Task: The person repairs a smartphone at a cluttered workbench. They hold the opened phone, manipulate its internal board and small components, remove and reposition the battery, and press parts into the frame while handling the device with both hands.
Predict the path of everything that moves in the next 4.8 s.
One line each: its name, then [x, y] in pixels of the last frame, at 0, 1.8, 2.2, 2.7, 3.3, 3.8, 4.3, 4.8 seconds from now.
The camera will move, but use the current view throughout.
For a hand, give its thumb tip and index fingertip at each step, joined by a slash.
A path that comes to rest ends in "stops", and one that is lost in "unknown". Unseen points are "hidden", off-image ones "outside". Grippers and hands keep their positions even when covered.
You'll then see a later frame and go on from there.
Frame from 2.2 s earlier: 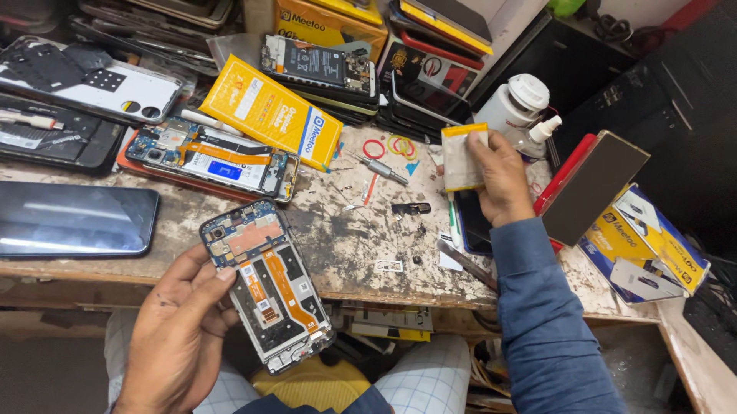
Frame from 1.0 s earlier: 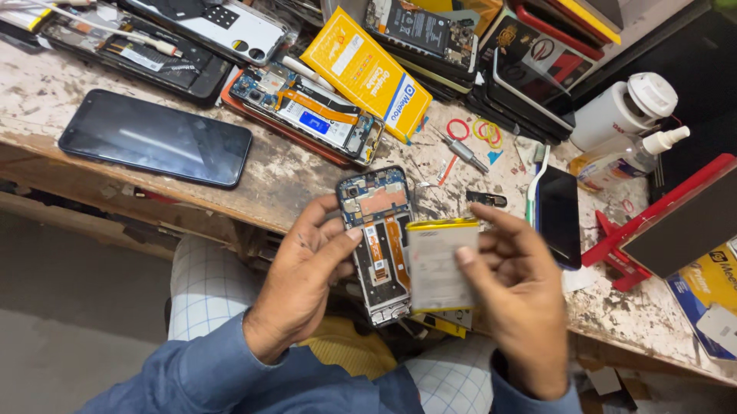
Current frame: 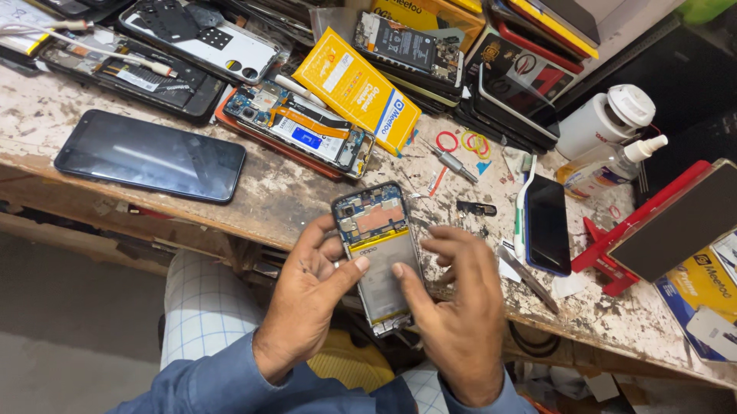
opened phone with exposed internals: [382, 258] [380, 207] [355, 235] [379, 331] [371, 348] [365, 348] [369, 350] [372, 349]
silver battery with yellow edges: [387, 276] [386, 218] [376, 248] [400, 325] [381, 339] [375, 343] [380, 343] [382, 342]
small blue-green circuit board: hidden hidden hidden hidden [446, 300] [413, 304] [409, 300] [410, 298]
left hand: [358, 266]/[351, 217] [375, 221]/[352, 176] [358, 253]/[348, 212] [322, 267]/[372, 294] [395, 318]/[400, 305] [393, 321]/[390, 310] [397, 319]/[394, 308] [398, 316]/[395, 305]
right hand: [402, 268]/[429, 245] [698, 376]/[712, 364] [413, 304]/[418, 294] [459, 321]/[457, 314] [455, 314]/[465, 281] [425, 314]/[428, 299] [419, 315]/[421, 294] [419, 318]/[420, 290]

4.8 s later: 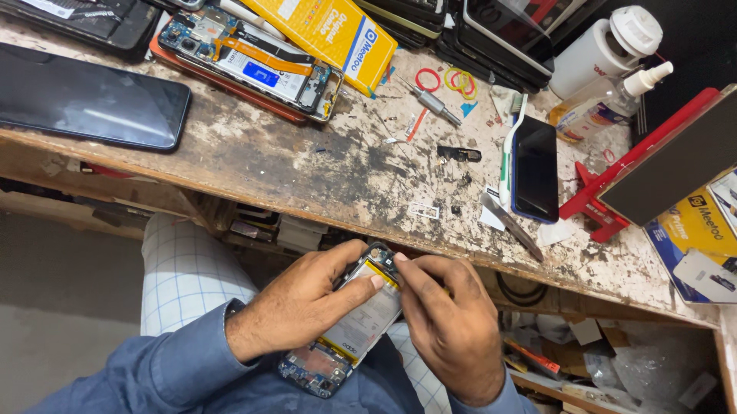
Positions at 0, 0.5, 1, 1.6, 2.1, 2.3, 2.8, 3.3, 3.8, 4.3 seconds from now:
small blue-green circuit board: [390, 263] [386, 259] [386, 256] [386, 267] [387, 268] [385, 268] [381, 270] stops
white charging cable: hidden hidden hidden hidden [419, 373] [420, 377] [420, 377] [426, 397] [421, 376] [419, 372]
left hand: [377, 284]/[376, 271] [375, 283]/[376, 270] [378, 272]/[370, 269] [376, 262]/[346, 273] [375, 266]/[348, 275] [376, 266]/[347, 277] [370, 270]/[375, 260] [364, 265]/[359, 265] [365, 268]/[368, 267] [366, 273]/[366, 267]
right hand: [402, 285]/[401, 255] [402, 284]/[397, 250] [398, 285]/[393, 249] [395, 284]/[404, 270] [398, 278]/[410, 263] [395, 280]/[401, 263] [392, 279]/[401, 268] [385, 286]/[393, 267] [388, 275]/[390, 266] [388, 278]/[390, 269]

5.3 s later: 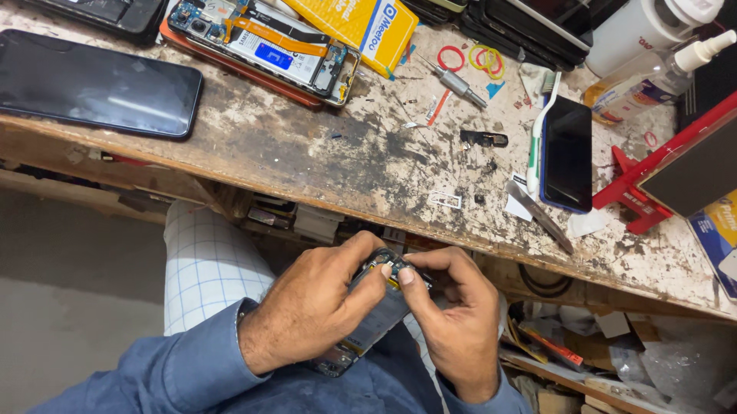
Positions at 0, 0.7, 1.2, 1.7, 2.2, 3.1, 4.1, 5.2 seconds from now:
opened phone with exposed internals: [366, 315] [371, 313] [374, 302] [373, 300] [373, 300] [372, 318] stops
silver battery with yellow edges: [374, 316] [377, 316] [369, 291] [368, 290] [368, 294] [377, 320] stops
white charging cable: [433, 375] [430, 380] [427, 376] hidden hidden [447, 401] [436, 386] [432, 391]
left hand: [384, 273]/[379, 262] [393, 281]/[375, 270] [395, 284]/[374, 273] [397, 283]/[376, 272] [396, 286]/[369, 275] [390, 290]/[378, 274] [393, 291]/[372, 280] [388, 293]/[373, 270]

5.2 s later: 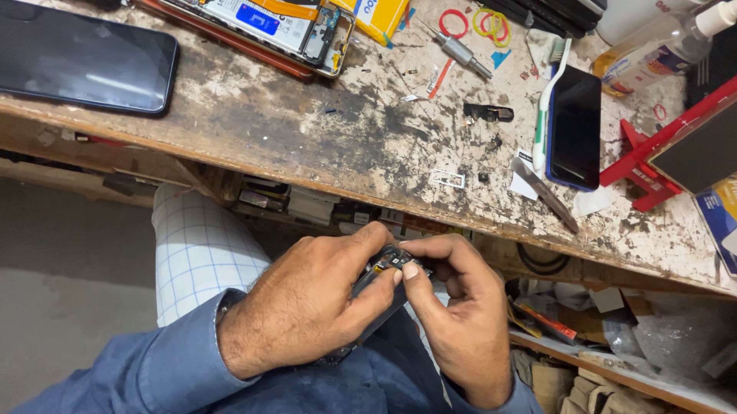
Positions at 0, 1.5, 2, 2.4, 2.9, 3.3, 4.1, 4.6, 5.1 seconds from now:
opened phone with exposed internals: [375, 306] [381, 211] [380, 264] [376, 241] [366, 258] [361, 257] [354, 267] [352, 270] [355, 263]
silver battery with yellow edges: [380, 305] [373, 200] [368, 273] [362, 255] [355, 273] [352, 275] [346, 286] stops
small blue-green circuit board: [402, 261] [312, 159] [310, 316] [321, 308] [319, 324] [317, 329] [313, 340] [312, 341] hidden
left hand: [395, 283]/[378, 258] [305, 183]/[316, 185] [352, 258]/[361, 253] [342, 248]/[352, 240] [364, 235]/[355, 226] [364, 228]/[353, 219] [352, 231]/[347, 224] [350, 241]/[346, 236] [344, 239]/[344, 223]
right hand: [406, 267]/[405, 247] [429, 244]/[442, 203] [433, 233]/[450, 179] [427, 241]/[444, 187] [406, 250]/[425, 194] [395, 253]/[412, 195] [388, 252]/[400, 194] [382, 256]/[395, 204] [384, 251]/[398, 198]

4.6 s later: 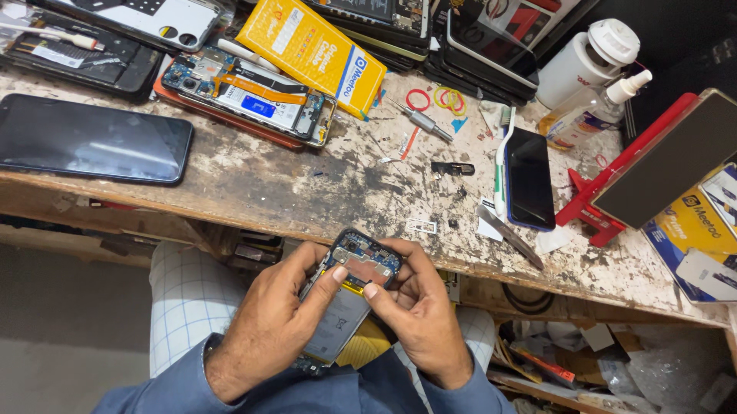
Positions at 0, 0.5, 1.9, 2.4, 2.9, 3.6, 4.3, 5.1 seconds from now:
opened phone with exposed internals: [343, 301] [330, 303] [321, 308] [333, 305] [324, 276] [326, 208] [330, 229] [330, 229]
silver battery with yellow edges: [335, 319] [314, 326] [310, 330] [323, 327] [307, 302] [317, 217] [319, 244] [319, 244]
small blue-green circuit board: [309, 367] hidden [299, 373] [313, 366] [302, 331] [288, 278] [274, 223] [274, 223]
large blue smartphone with black screen: [92, 139] [92, 139] [92, 139] [92, 139] [92, 139] [92, 139] [92, 139] [85, 154]
flat metal pry tool: [510, 237] [510, 237] [510, 237] [510, 237] [510, 237] [510, 237] [510, 237] [511, 215]
left hand: [340, 274]/[337, 271] [335, 271]/[335, 259] [327, 265]/[329, 256] [339, 267]/[331, 255] [337, 245]/[334, 215] [371, 216]/[343, 156] [314, 202]/[308, 157] [80, 189]/[108, 102]
right hand: [369, 288]/[378, 242] [372, 286]/[382, 239] [373, 287]/[373, 226] [371, 278]/[382, 234] [386, 251]/[405, 199] [383, 241]/[399, 207] [430, 260]/[428, 245] [525, 218]/[527, 216]

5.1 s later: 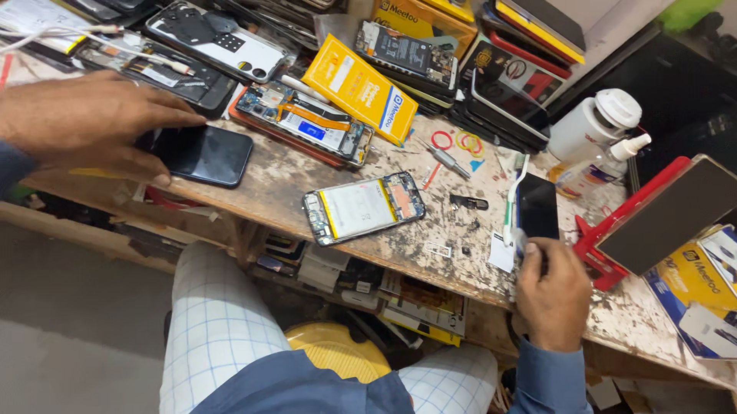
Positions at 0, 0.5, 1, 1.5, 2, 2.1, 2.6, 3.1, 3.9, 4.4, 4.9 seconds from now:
large blue smartphone with black screen: [175, 149] [175, 123] [300, 165] [363, 215] [361, 222] [360, 222] [354, 219] [341, 218] [327, 195] [293, 164] [219, 139]
flat metal pry tool: [521, 244] [524, 238] [524, 222] [425, 235] [400, 234] [399, 234] [396, 235] [387, 236] [385, 180] [385, 155] hidden
left hand: [159, 179]/[193, 113] [163, 173]/[170, 86] [311, 166]/[307, 147] [365, 200]/[370, 157] [372, 217]/[357, 166] [373, 215]/[355, 170] [366, 215]/[348, 168] [362, 222]/[340, 168] [340, 190]/[320, 150] [311, 150]/[290, 121] [240, 128]/[221, 104]
right hand: [533, 246]/[535, 245] [520, 244]/[528, 240] [524, 227]/[529, 216] [428, 239]/[427, 230] [404, 237]/[400, 236] [403, 238]/[399, 236] [398, 237]/[395, 233] [388, 230]/[387, 237] [366, 195]/[372, 190] [349, 166]/[355, 165] [310, 174]/[329, 170]

